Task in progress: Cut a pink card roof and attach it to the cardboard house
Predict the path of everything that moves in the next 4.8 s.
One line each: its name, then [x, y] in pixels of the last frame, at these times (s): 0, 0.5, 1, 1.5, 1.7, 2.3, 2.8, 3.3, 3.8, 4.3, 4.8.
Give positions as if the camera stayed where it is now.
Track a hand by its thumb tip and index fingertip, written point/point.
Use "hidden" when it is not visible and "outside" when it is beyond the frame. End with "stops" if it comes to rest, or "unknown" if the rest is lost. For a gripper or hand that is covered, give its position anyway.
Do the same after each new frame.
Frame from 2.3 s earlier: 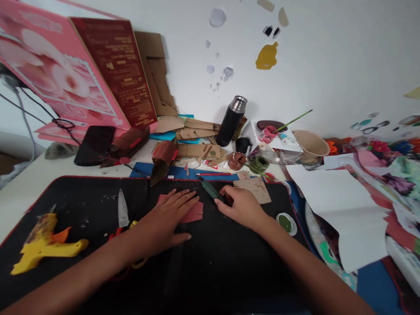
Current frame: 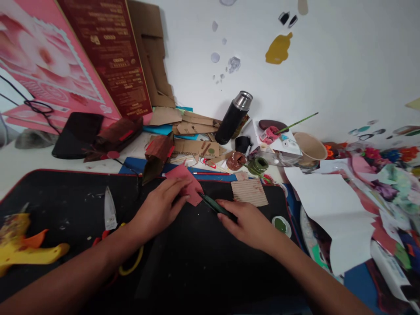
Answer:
dark green utility knife: [217, 207] [224, 208] [222, 208] [217, 205] [217, 205] [215, 204] [212, 199] [211, 201] [212, 202] [213, 203] [214, 206]
left hand: [188, 196]/[192, 185] [192, 204]/[201, 198] [189, 197]/[195, 186] [190, 199]/[193, 196] stops
right hand: [219, 216]/[209, 207] [223, 215]/[214, 207] [224, 217]/[215, 209] [217, 213]/[208, 200] [218, 212]/[208, 200] [219, 211]/[212, 201] [219, 206]/[218, 202] [228, 213]/[215, 198] [228, 214]/[219, 204] [230, 216]/[220, 205] [232, 219]/[223, 209]

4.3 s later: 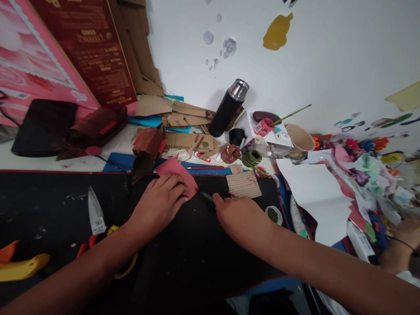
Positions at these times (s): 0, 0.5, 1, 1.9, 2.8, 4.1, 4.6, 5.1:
right hand: [227, 210]/[216, 200] [229, 212]/[219, 203] [225, 207]/[220, 198] [215, 204]/[213, 197] [219, 203]/[210, 192] [227, 209]/[212, 194] [229, 211]/[214, 197] [224, 211]/[222, 207]

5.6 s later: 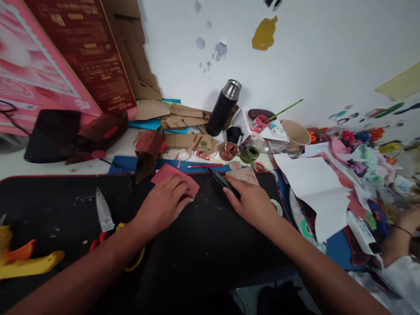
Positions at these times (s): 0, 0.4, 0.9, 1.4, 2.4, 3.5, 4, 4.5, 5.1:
pink card piece: [176, 179] [185, 185] [187, 188] [173, 206] [177, 213] [171, 206] [170, 204] [176, 204] [176, 176]
dark green utility knife: [225, 184] [216, 184] [226, 184] stops
left hand: [190, 196]/[189, 192] [188, 194]/[188, 172] [184, 183]/[185, 178] [185, 183]/[174, 188] [192, 189]/[182, 196] [175, 179]/[170, 185] [174, 178]/[167, 184] [182, 186]/[182, 187] [170, 169]/[163, 170]
right hand: [226, 188]/[222, 179] [216, 191]/[217, 178] [205, 192]/[202, 189] [194, 176]/[192, 181] [194, 182]/[198, 190] [187, 188]/[192, 188] [184, 191]/[180, 192] [197, 180]/[197, 186] [193, 184]/[195, 187]

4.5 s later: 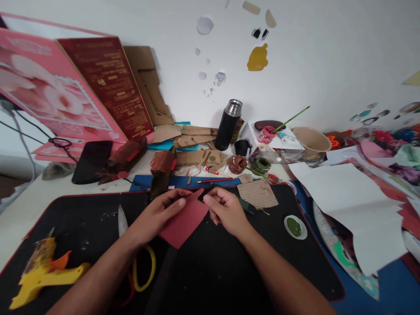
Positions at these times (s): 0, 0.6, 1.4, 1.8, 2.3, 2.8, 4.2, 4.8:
pink card piece: [184, 220] [184, 191] [174, 196] [174, 197] [175, 196] [175, 194] [185, 187] [185, 190]
left hand: [189, 202]/[191, 203] [178, 186]/[173, 186] [170, 184]/[164, 184] [171, 184]/[164, 185] [184, 192]/[179, 200] [182, 191]/[179, 195] [188, 198]/[190, 196] [184, 194]/[187, 194]
right hand: [204, 195]/[206, 202] [201, 200]/[204, 203] [194, 210]/[198, 214] [197, 205]/[199, 213] [195, 207]/[199, 212] [198, 204]/[200, 212] [202, 202]/[201, 215] [201, 206]/[201, 219]

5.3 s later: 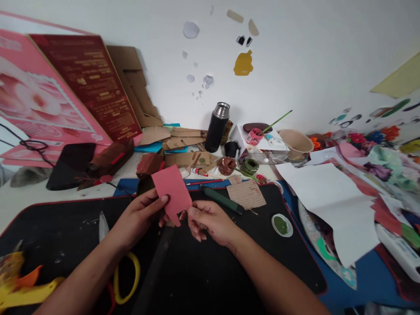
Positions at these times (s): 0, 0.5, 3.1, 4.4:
pink card piece: [173, 192] [169, 190] [192, 214] [152, 179]
green paintbrush: [277, 122] [277, 122] [274, 111] [238, 174]
left hand: [172, 198]/[176, 198] [169, 196]/[171, 197] [189, 215]/[189, 208] [156, 188]/[156, 188]
right hand: [187, 207]/[185, 219] [186, 208]/[179, 220] [266, 117]/[264, 123] [256, 158]/[243, 171]

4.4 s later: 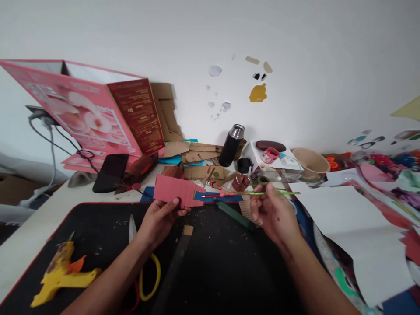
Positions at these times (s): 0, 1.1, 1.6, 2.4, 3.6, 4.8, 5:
green paintbrush: [253, 194] [240, 202] [239, 202] [243, 203] [240, 204] stops
right hand: [269, 181]/[257, 191] [237, 193]/[230, 201] [236, 193]/[229, 202] [241, 194]/[234, 203] [235, 195]/[227, 203] stops

